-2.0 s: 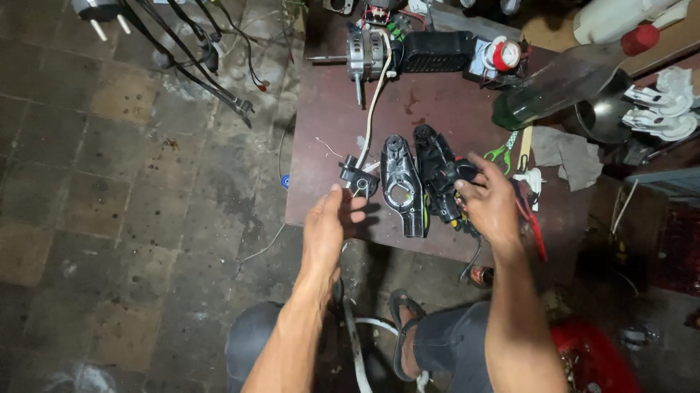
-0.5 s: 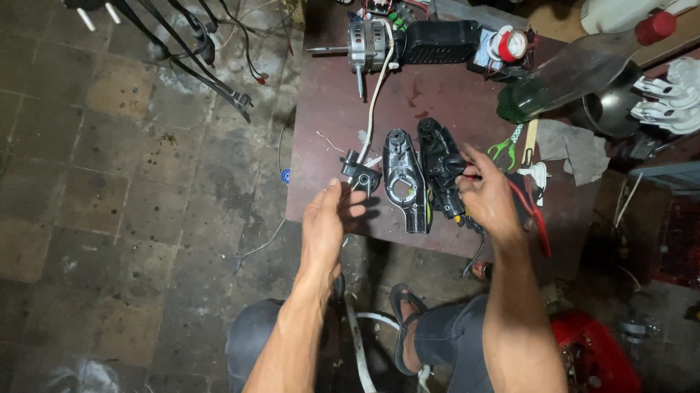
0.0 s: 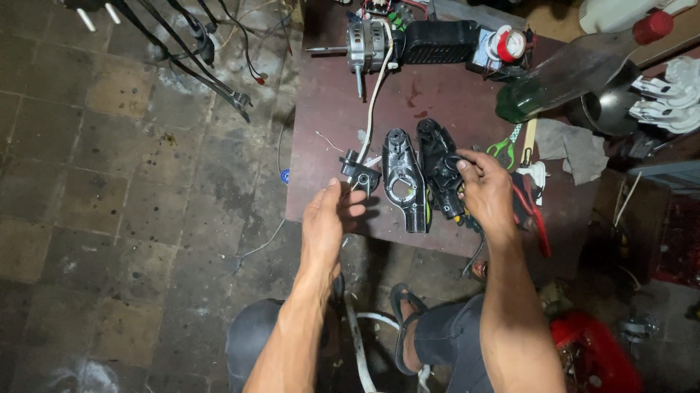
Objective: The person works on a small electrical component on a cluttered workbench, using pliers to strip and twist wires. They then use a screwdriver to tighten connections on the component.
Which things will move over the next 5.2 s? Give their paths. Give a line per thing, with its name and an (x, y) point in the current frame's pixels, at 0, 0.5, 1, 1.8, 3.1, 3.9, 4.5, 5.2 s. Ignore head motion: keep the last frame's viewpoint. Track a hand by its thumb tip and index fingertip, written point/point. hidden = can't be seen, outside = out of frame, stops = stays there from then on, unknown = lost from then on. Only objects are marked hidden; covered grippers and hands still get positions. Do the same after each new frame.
small rotary switch with black knob: (459, 166) (458, 167) (460, 166) (466, 152) (391, 214) (386, 217) (270, 185) (296, 189)
left hand: (336, 181)/(355, 190) (334, 181)/(353, 189) (333, 181)/(352, 189) (348, 186)/(344, 203) (401, 226)/(384, 201) (389, 227)/(385, 200) (286, 194)/(267, 168) (311, 201)/(298, 168)
right hand: (463, 166)/(459, 153) (462, 166)/(460, 153) (467, 161)/(477, 146) (468, 168)/(479, 141) (413, 211)/(410, 210) (398, 212)/(398, 212) (404, 217)/(385, 204) (335, 233)/(329, 211)

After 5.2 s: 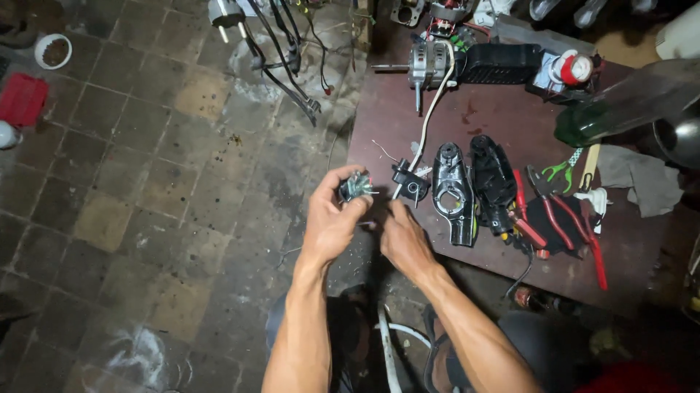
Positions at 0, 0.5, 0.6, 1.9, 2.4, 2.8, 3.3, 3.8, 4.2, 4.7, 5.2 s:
small rotary switch with black knob: (355, 187) (376, 192) (389, 197) (424, 215) (427, 213) (430, 213) (432, 215) (430, 215) (427, 217) (428, 224) (427, 226)
white motor cable with wire ends: (425, 123) (429, 123) (431, 124) (442, 126) (443, 126) (446, 124) (451, 123) stops
left hand: (368, 198)/(359, 168) (398, 212)/(387, 179) (412, 221)/(399, 188) (444, 242)/(430, 202) (435, 227)/(429, 202) (443, 216)/(431, 199) (448, 217)/(433, 202) (438, 217)/(433, 204) (434, 225)/(429, 207) (446, 236)/(436, 214) (450, 239)/(437, 216)
right hand: (382, 235)/(378, 214) (411, 219)/(414, 210) (418, 213)/(420, 209) (445, 209)/(441, 202) (440, 212)/(440, 208) (446, 211)/(449, 211) (442, 219)/(453, 202) (450, 207)/(446, 207) (455, 210)/(451, 208) (456, 224)/(454, 220) (457, 227)/(453, 220)

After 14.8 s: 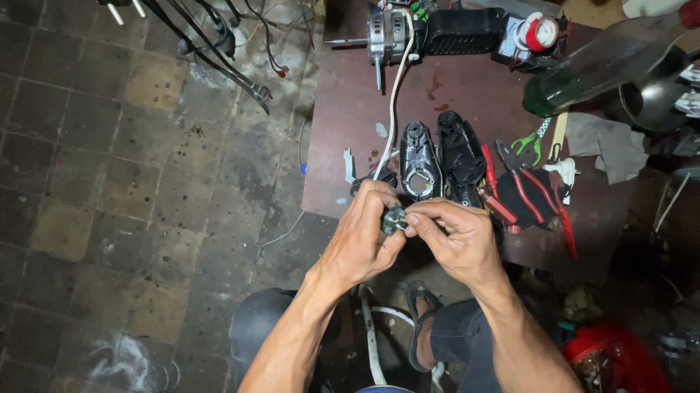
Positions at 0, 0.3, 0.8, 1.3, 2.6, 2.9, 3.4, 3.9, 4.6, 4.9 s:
small rotary switch with black knob: (394, 221) (393, 220) (391, 212) (398, 217) (393, 216) (394, 216) (388, 209) (381, 192) stops
white motor cable with wire ends: (393, 107) (395, 106) (393, 106) (395, 105) (398, 104) (399, 105) (418, 104) (412, 100) stops
screwdriver with pale red handle: (497, 206) (497, 206) (497, 206) (497, 206) (497, 206) (497, 206) (497, 206) (495, 211) (493, 219) (478, 213)
left hand: (402, 225)/(398, 210) (400, 226)/(397, 209) (394, 217)/(391, 199) (404, 219)/(401, 204) (402, 225)/(394, 206) (403, 223)/(395, 205) (397, 218)/(387, 202) (399, 205)/(387, 180) (403, 198)/(380, 175) (405, 199)/(384, 175)
right hand: (411, 214)/(403, 216) (412, 213)/(403, 216) (415, 213)/(427, 194) (415, 209)/(434, 207) (408, 207)/(423, 225) (406, 209)/(414, 204) (402, 207)/(403, 202) (494, 181)/(495, 168) (491, 203)/(492, 196) (479, 208)/(483, 186)

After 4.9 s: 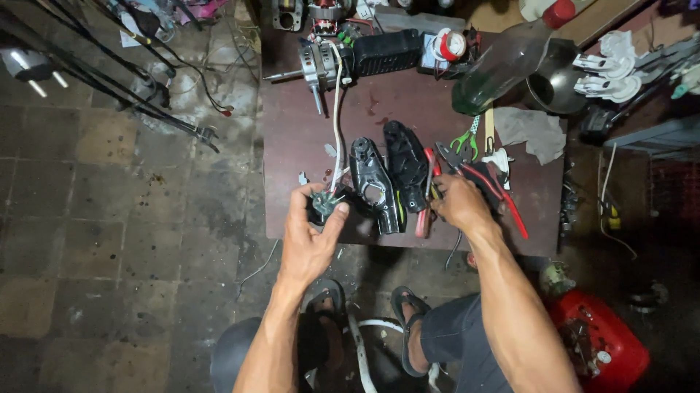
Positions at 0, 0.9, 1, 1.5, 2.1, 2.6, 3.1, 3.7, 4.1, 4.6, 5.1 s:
small rotary switch with black knob: (323, 205) (329, 212) (325, 213) (325, 215) (333, 218) (329, 213) (331, 220) (333, 223) (327, 220) stops
white motor cable with wire ends: (336, 120) (325, 123) (323, 123) (324, 123) (323, 126) (321, 125) stops
yellow and black pliers: (436, 194) (444, 187) (452, 193) (488, 162) (374, 219) (361, 220) (364, 225) (370, 225) (358, 220) (357, 225) (354, 229)
left hand: (348, 211)/(327, 192) (352, 222)/(334, 194) (346, 221)/(328, 195) (356, 220)/(337, 201) (368, 228)/(335, 202) (365, 221)/(326, 196) (360, 218)/(334, 206) (363, 222)/(340, 213) (358, 219)/(333, 210) (355, 217)/(332, 212) (350, 213)/(330, 211)
right hand: (432, 207)/(432, 187) (435, 208)/(460, 203) (450, 210)/(473, 213) (480, 176)/(489, 181) (404, 215)/(388, 191) (389, 221)/(378, 192) (382, 233)/(368, 204) (381, 238)/(369, 214) (394, 218)/(373, 194) (384, 231)/(368, 199) (373, 236)/(358, 202)

